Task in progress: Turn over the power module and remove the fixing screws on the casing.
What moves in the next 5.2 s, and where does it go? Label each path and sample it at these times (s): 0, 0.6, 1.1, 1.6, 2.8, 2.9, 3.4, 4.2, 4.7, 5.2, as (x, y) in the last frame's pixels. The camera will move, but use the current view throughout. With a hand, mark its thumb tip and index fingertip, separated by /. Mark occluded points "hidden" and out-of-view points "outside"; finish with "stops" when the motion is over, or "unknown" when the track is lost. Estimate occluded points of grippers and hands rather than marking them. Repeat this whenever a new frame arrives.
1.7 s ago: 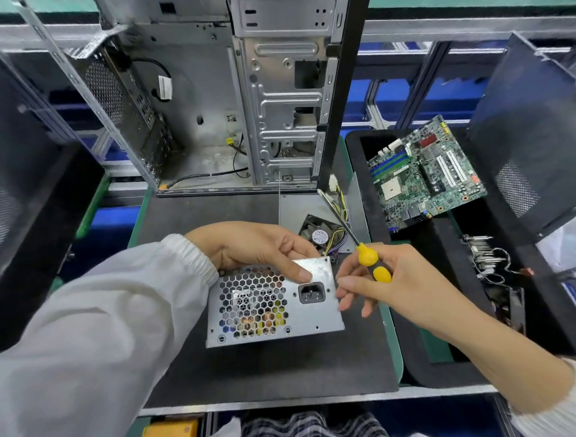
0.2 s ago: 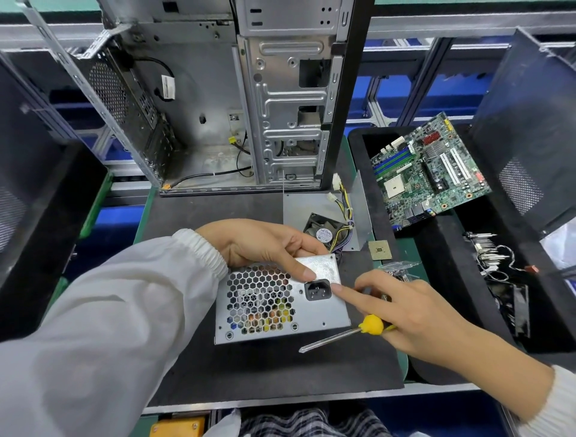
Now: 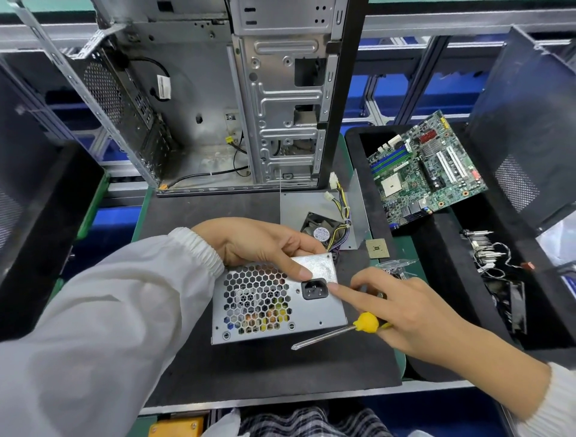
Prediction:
yellow-handled screwdriver: (359, 325) (358, 322) (358, 325) (354, 268) (392, 254) (391, 254) (385, 254) (338, 282) (335, 277) (333, 279)
right hand: (374, 319)/(332, 285) (379, 320)/(335, 286) (373, 327)/(336, 290) (331, 287)/(327, 281) (390, 263)/(388, 251) (388, 263)/(387, 250) (367, 263)/(375, 245) (339, 246)/(337, 244) (347, 244)/(324, 229) (344, 251)/(327, 241)

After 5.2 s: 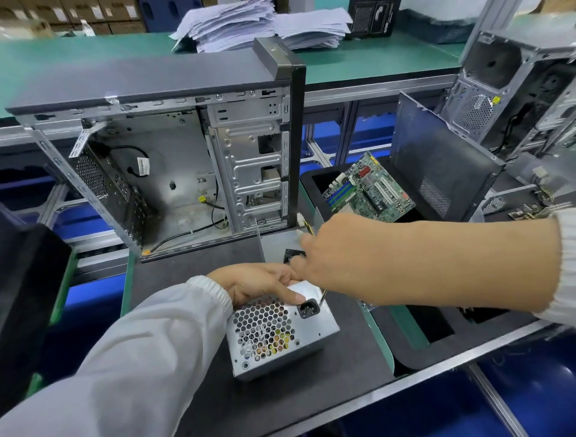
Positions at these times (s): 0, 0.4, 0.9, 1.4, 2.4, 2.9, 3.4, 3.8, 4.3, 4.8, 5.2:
yellow-handled screwdriver: (324, 295) (325, 297) (325, 300) (326, 295) (327, 284) (325, 286) (326, 287) (325, 286) (323, 290) (294, 246) (222, 299)
left hand: (303, 303)/(319, 292) (303, 305)/(326, 294) (298, 304)/(312, 296) (302, 302)/(322, 295) (301, 301)/(316, 300) (301, 301)/(314, 303) (301, 303)/(314, 301) (302, 301)/(318, 297) (301, 302)/(321, 290) (284, 280)/(298, 270) (176, 341)/(172, 339)
right hand: (327, 272)/(313, 267) (324, 251)/(336, 264) (326, 258)/(338, 267) (328, 263)/(328, 259) (335, 254)/(332, 255) (330, 253)/(340, 253) (331, 247)/(342, 255) (334, 243)/(341, 253) (340, 239)/(342, 258) (309, 215)/(316, 223) (222, 302)/(236, 291)

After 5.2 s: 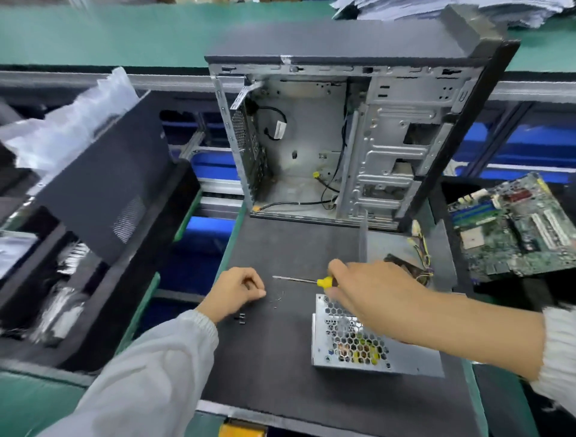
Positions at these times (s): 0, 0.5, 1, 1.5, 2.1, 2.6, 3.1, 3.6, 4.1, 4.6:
yellow-handled screwdriver: (324, 283) (332, 275) (352, 270) (413, 259) (421, 262) (427, 268) (473, 287) (493, 328) (477, 329) (469, 328)
small screw: hidden hidden hidden (347, 240) (355, 240) (362, 239) (389, 274) (414, 330) (405, 337) (402, 335)
left hand: (262, 297)/(260, 295) (273, 294)/(273, 297) (277, 280)/(277, 283) (342, 240)/(346, 241) (349, 236)/(352, 234) (356, 235)/(360, 234) (392, 260)/(381, 279) (400, 311)/(373, 320) (398, 313)/(383, 326) (398, 313)/(385, 325)
right hand: (323, 285)/(340, 281) (332, 277)/(348, 274) (353, 273)/(369, 270) (420, 267)/(416, 258) (430, 265)/(429, 270) (425, 283)/(436, 274) (477, 306)/(478, 293) (495, 339)/(495, 320) (480, 335)/(477, 316) (469, 332)/(464, 313)

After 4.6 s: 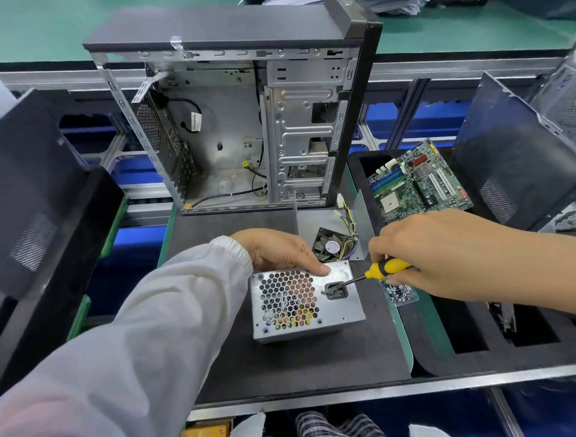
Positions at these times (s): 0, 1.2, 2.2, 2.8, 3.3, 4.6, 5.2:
yellow-handled screwdriver: (373, 272) (357, 267) (339, 268) (332, 276) (343, 265) (324, 286) (332, 282)
small screw: (323, 292) (321, 293) (319, 292) (316, 294) (316, 292) (313, 299) (312, 296)
left hand: (325, 276)/(316, 289) (315, 291)/(319, 294) (313, 294)/(318, 293) (313, 292)/(319, 283) (314, 290)/(317, 294) (317, 288)/(316, 292) (319, 287)/(320, 291)
right hand: (372, 276)/(368, 261) (355, 265)/(350, 239) (350, 246)/(338, 245) (348, 248)/(353, 254) (355, 271)/(343, 245) (372, 243)/(385, 256) (344, 269)/(371, 280)

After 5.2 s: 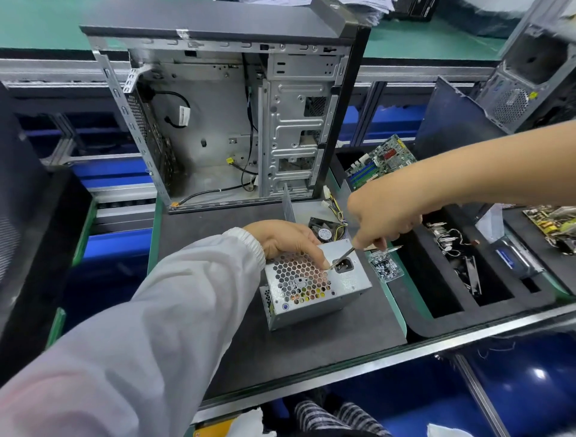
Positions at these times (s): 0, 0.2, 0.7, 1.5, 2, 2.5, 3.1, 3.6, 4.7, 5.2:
yellow-handled screwdriver: (347, 253) (349, 252) (340, 254) (343, 254) (351, 240) (342, 247) (336, 255) (346, 245) (345, 245) (352, 245)
right hand: (356, 241)/(384, 245) (356, 241)/(389, 246) (381, 217)/(394, 229) (367, 225)/(380, 226) (370, 210)/(374, 220) (363, 211)/(357, 221) (347, 232)/(370, 217) (350, 238)/(346, 213) (360, 205)/(366, 214) (355, 220)/(373, 216)

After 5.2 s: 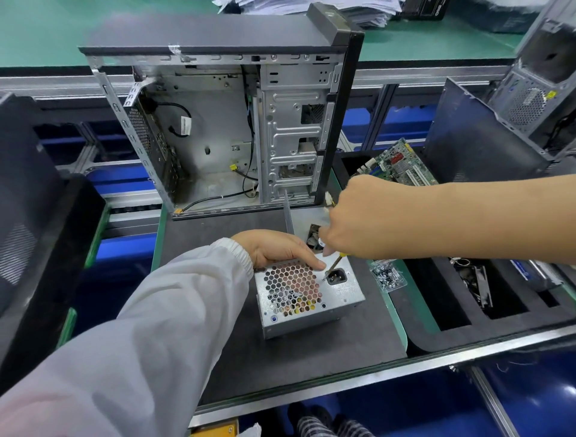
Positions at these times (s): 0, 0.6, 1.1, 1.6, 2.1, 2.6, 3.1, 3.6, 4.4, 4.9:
yellow-handled screwdriver: (339, 258) (338, 268) (341, 261) (334, 258) (330, 257) (354, 224) (382, 205) (340, 169) (270, 182) (285, 166)
black cooling fan: (316, 239) (316, 239) (316, 239) (316, 239) (316, 239) (316, 239) (324, 242) (308, 205) (265, 223) (253, 211)
left hand: (322, 271)/(321, 280) (324, 274)/(320, 274) (323, 272)/(320, 279) (322, 272)/(318, 280) (322, 270)/(319, 274) (306, 238)/(305, 243) (318, 256)/(320, 230) (300, 231)/(304, 183) (239, 229)/(248, 230) (244, 220)/(243, 208)
right hand: (344, 231)/(360, 228) (357, 244)/(337, 237) (343, 233)/(359, 231) (345, 222)/(358, 228) (341, 215)/(348, 226) (361, 217)/(372, 201) (376, 212)/(389, 204) (328, 179)/(324, 173) (260, 197)/(259, 204) (275, 181)/(266, 173)

